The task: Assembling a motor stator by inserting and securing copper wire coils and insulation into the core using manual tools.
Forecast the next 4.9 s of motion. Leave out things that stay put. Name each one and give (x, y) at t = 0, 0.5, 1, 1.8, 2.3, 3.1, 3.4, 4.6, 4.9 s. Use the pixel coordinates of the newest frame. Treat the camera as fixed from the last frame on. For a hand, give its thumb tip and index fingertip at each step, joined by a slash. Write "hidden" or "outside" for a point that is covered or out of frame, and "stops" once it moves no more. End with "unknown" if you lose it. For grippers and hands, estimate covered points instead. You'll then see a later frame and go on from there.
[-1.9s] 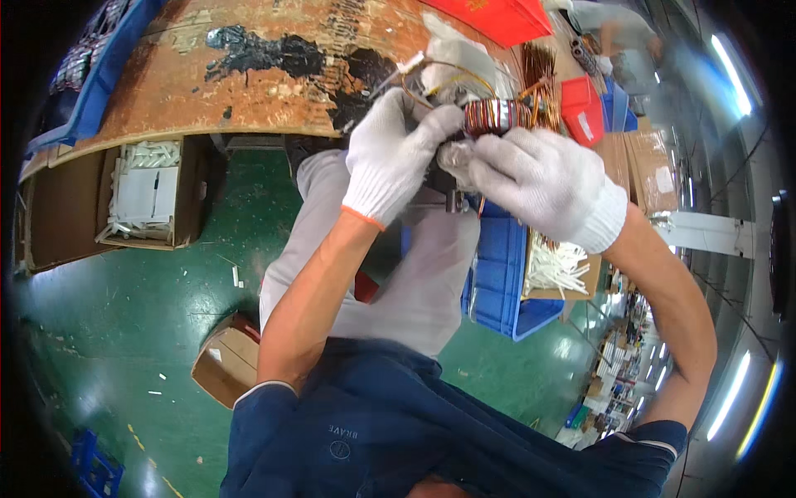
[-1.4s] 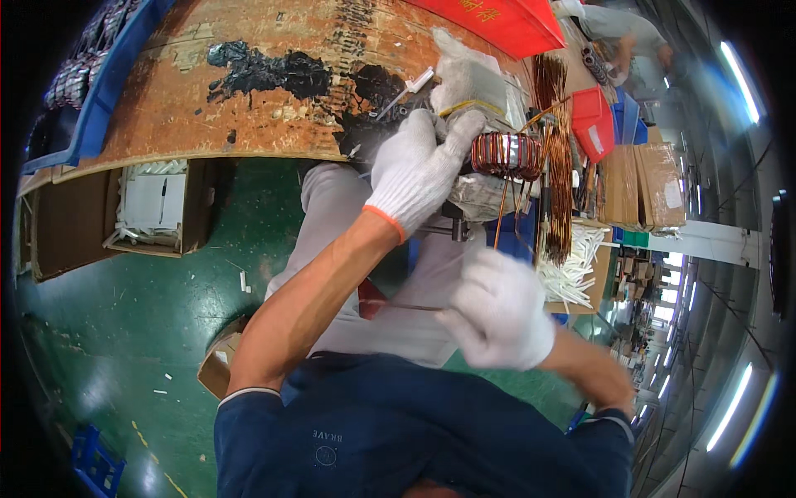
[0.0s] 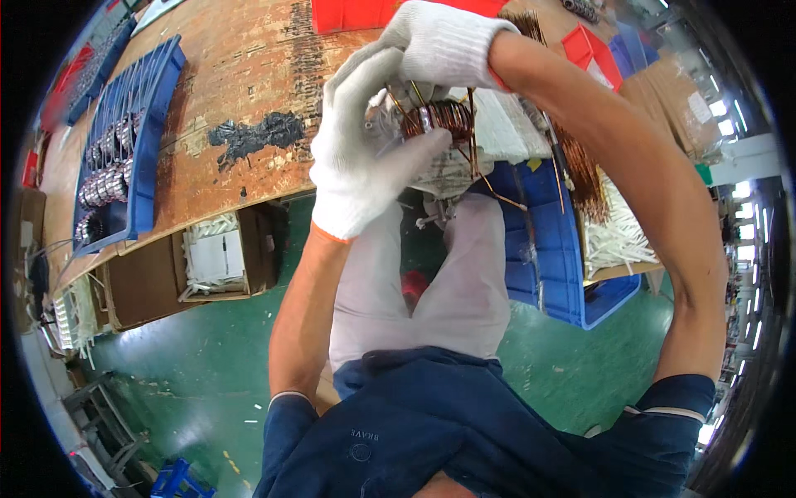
small mallet with metal shaft: hidden (546, 104) (546, 104) (546, 104) (546, 104) (551, 75) (427, 70) (518, 85) (534, 95)
pair of bent copper wires: (413, 93) (405, 101) (427, 142) (455, 198) (448, 174) (453, 175) (446, 174) (456, 210) (429, 203)
metal vise handle: (426, 214) (426, 214) (426, 214) (426, 214) (426, 214) (426, 214) (426, 214) (414, 233) (410, 238)
left hand: (434, 136)/(388, 56) (424, 115)/(425, 95) (413, 107)/(410, 95) (415, 119)/(425, 115) (460, 234)/(488, 199) (488, 239)/(489, 241) (488, 237)/(483, 244) (482, 275)/(462, 203) (408, 150)/(417, 91)
right hand: (397, 72)/(397, 66) (460, 198)/(449, 179) (420, 224)/(418, 208) (490, 214)/(498, 197) (501, 243)/(490, 248) (551, 83)/(557, 83) (493, 27)/(442, 16) (533, 117)/(533, 103) (390, 231)/(387, 213)

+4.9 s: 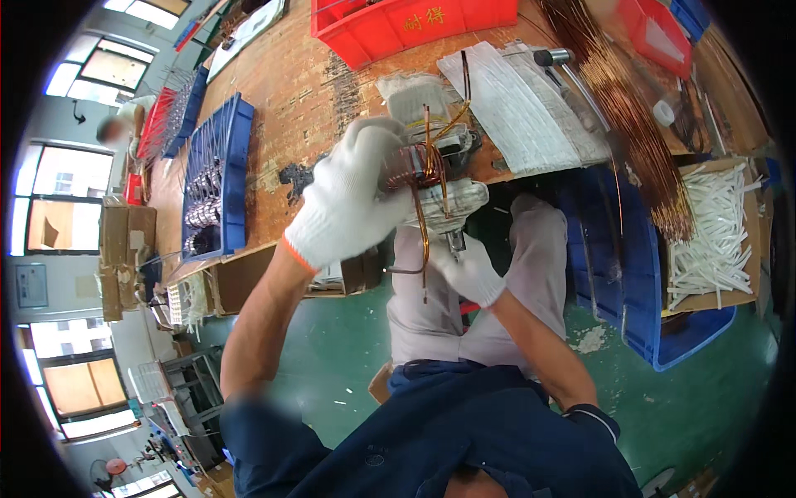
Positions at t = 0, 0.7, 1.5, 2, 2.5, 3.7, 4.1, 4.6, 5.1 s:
toroidal coil with copper windings: (413, 167) (406, 163) (288, 255) (291, 212) outside outside stops
toroidal core with blue leads: hidden hidden hidden hidden hidden (179, 184) (351, 165) (407, 144) (417, 153)
pair of bent copper wires: (424, 239) (414, 236) (246, 329) (246, 314) hidden hidden hidden hidden hidden
metal vise handle: (413, 270) (454, 241) hidden hidden hidden hidden hidden (462, 249) (411, 247)
left hand: (400, 191)/(394, 134) (388, 187)/(408, 141) (275, 324)/(279, 236) (251, 313)/(253, 198) (309, 211)/(304, 179) (178, 184)/(188, 173) (347, 167)/(371, 135) (406, 157)/(403, 131) (417, 161)/(412, 131)
right hand: (431, 254)/(433, 236) (429, 235)/(470, 189) (351, 331)/(345, 262) (341, 311)/(332, 229) outside (515, 297)/(512, 279) (453, 265)/(453, 215) (540, 116)/(529, 88) (405, 283)/(406, 242)

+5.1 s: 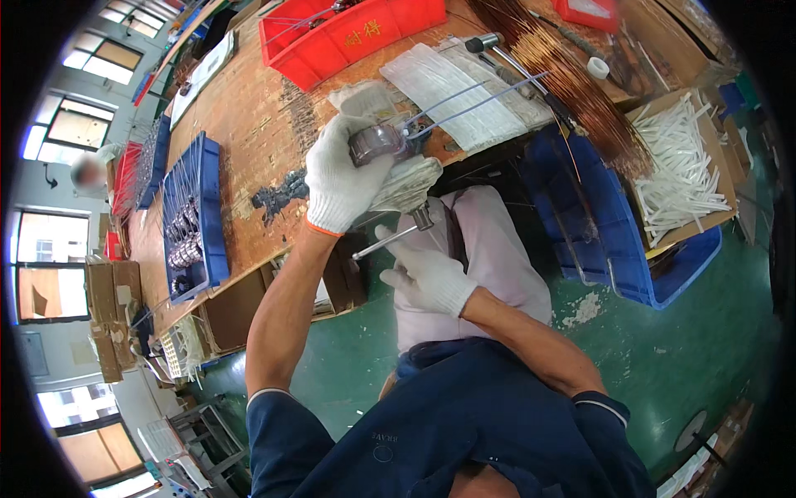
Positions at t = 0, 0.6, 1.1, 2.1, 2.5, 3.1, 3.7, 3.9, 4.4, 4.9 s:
pair of long copper wires: hidden hidden hidden hidden hidden (489, 304) (438, 246) (442, 239) (469, 220) (415, 170)
metal vise handle: (388, 240) (457, 210) stops
left hand: (378, 153)/(369, 127) (382, 163)/(379, 120) (370, 180)/(362, 135) (507, 207)/(540, 163) (604, 152)/(612, 134) (461, 262)/(472, 257) (436, 228)/(452, 224) (447, 252)/(462, 240) (377, 193)/(352, 171) (372, 122)/(395, 130)
right hand: (389, 275)/(382, 237) (476, 190)/(476, 191) (565, 58)/(575, 58) unknown

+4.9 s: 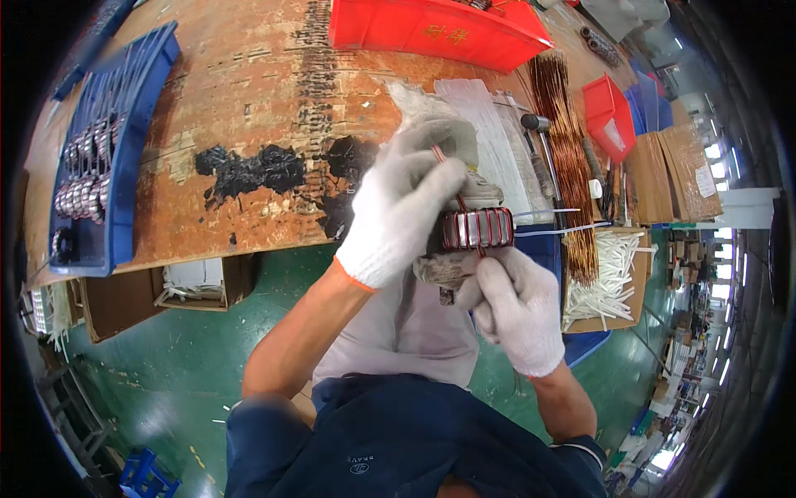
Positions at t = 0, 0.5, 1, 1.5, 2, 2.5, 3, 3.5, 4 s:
pair of long copper wires: (475, 249) (446, 203) (480, 255) (480, 251) (476, 346) (453, 430) (153, 361) (439, 151) (444, 127)
left hand: (455, 169)/(459, 183) (415, 180)/(427, 180) (441, 276)/(438, 256) (447, 264)/(465, 186) (453, 234)/(467, 186) (461, 202)/(464, 145) (446, 217)/(462, 178) (452, 263)/(449, 188) (453, 253)/(443, 161)
right hand: (484, 266)/(467, 277) (500, 264)/(493, 270) (483, 263)/(475, 265) (480, 258)/(464, 266) (484, 371)/(459, 355) (476, 378)/(462, 375) (231, 356)/(249, 331) (437, 8)/(423, 36) (446, 27)/(428, 43)

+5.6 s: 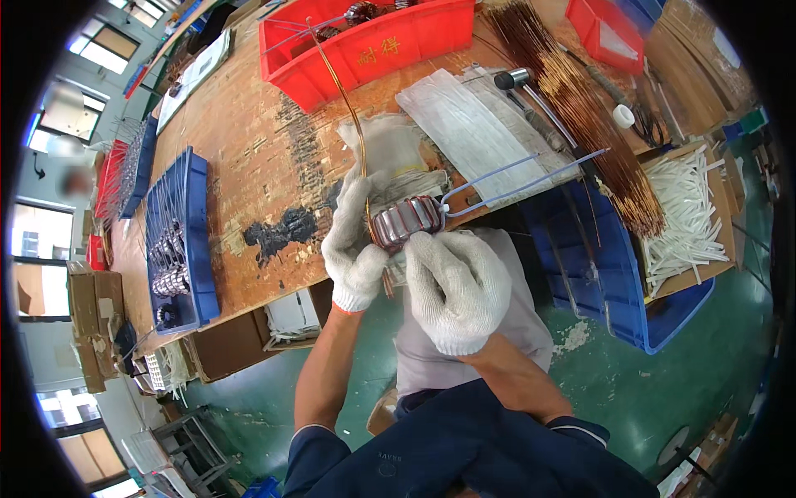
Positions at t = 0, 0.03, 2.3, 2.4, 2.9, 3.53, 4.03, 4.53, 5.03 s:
hook tool with taped shaft: (535, 120) (535, 120) (535, 120) (535, 120) (515, 179) (462, 305) (461, 275) (559, 454) (461, 330)
pair of long copper wires: (358, 131) (358, 131) (358, 131) (358, 131) (358, 131) (358, 131) (358, 131) (358, 131) (370, 119)
left hand: (386, 251)/(368, 180) (386, 250)/(368, 180) (423, 231)/(380, 161) (423, 230)/(381, 159) (421, 232)/(374, 161) (425, 225)/(377, 129) (435, 250)/(386, 141) (413, 202)/(369, 116) (386, 115)/(381, 82)
right hand: (415, 252)/(422, 242) (413, 254)/(419, 243) (522, 107)/(521, 106) (542, 207)/(537, 201) (527, 123)/(528, 112) (479, 314)/(457, 311) (466, 295)/(469, 295) (569, 469)/(559, 477) (476, 345)/(461, 351)

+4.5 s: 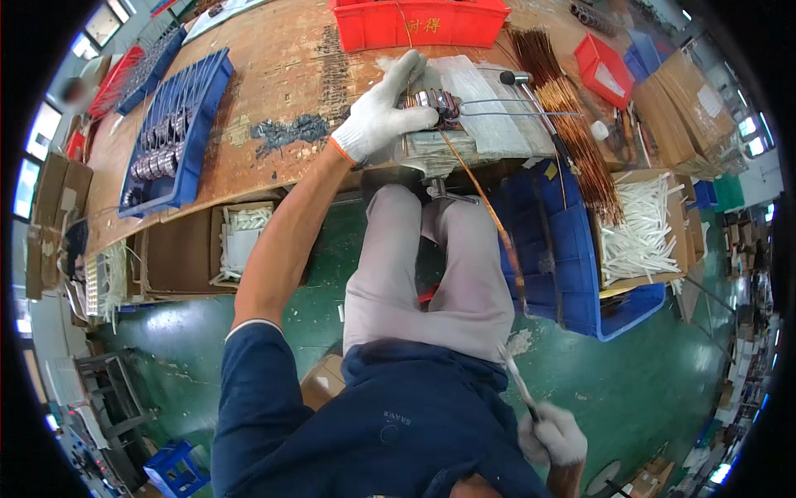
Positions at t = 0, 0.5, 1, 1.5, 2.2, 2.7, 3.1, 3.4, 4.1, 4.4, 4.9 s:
hook tool with taped shaft: (527, 401) (457, 217) (459, 166) (485, 265) (514, 184) (595, 162) (659, 91) (613, 120) (457, 220) (450, 181) (442, 214)
pair of long copper wires: (479, 189) (421, 56) (424, 40) (456, 157) (459, 171) (509, 197) (510, 42) (442, 82) (421, 94) (430, 97) (446, 100)
left hand: (433, 116)/(414, 55) (427, 58)/(426, 40) (430, 38)/(425, 12) (434, 68)/(416, 49) (443, 72)/(439, 78) (510, 214)/(514, 160) (530, 60)/(508, 85) outside/(477, 22) (438, 29)/(436, 44) (449, 32)/(445, 50) (446, 28)/(464, 49)
right hand: (538, 420)/(527, 430) (464, 241)/(446, 251) (461, 186)/(453, 202) (492, 298)/(481, 307) (486, 205)/(496, 208) (568, 193)/(574, 200) (641, 105)/(617, 103) (682, 191)/(670, 181) (457, 247)/(441, 265) (460, 201)/(433, 216) (438, 238)/(423, 249)

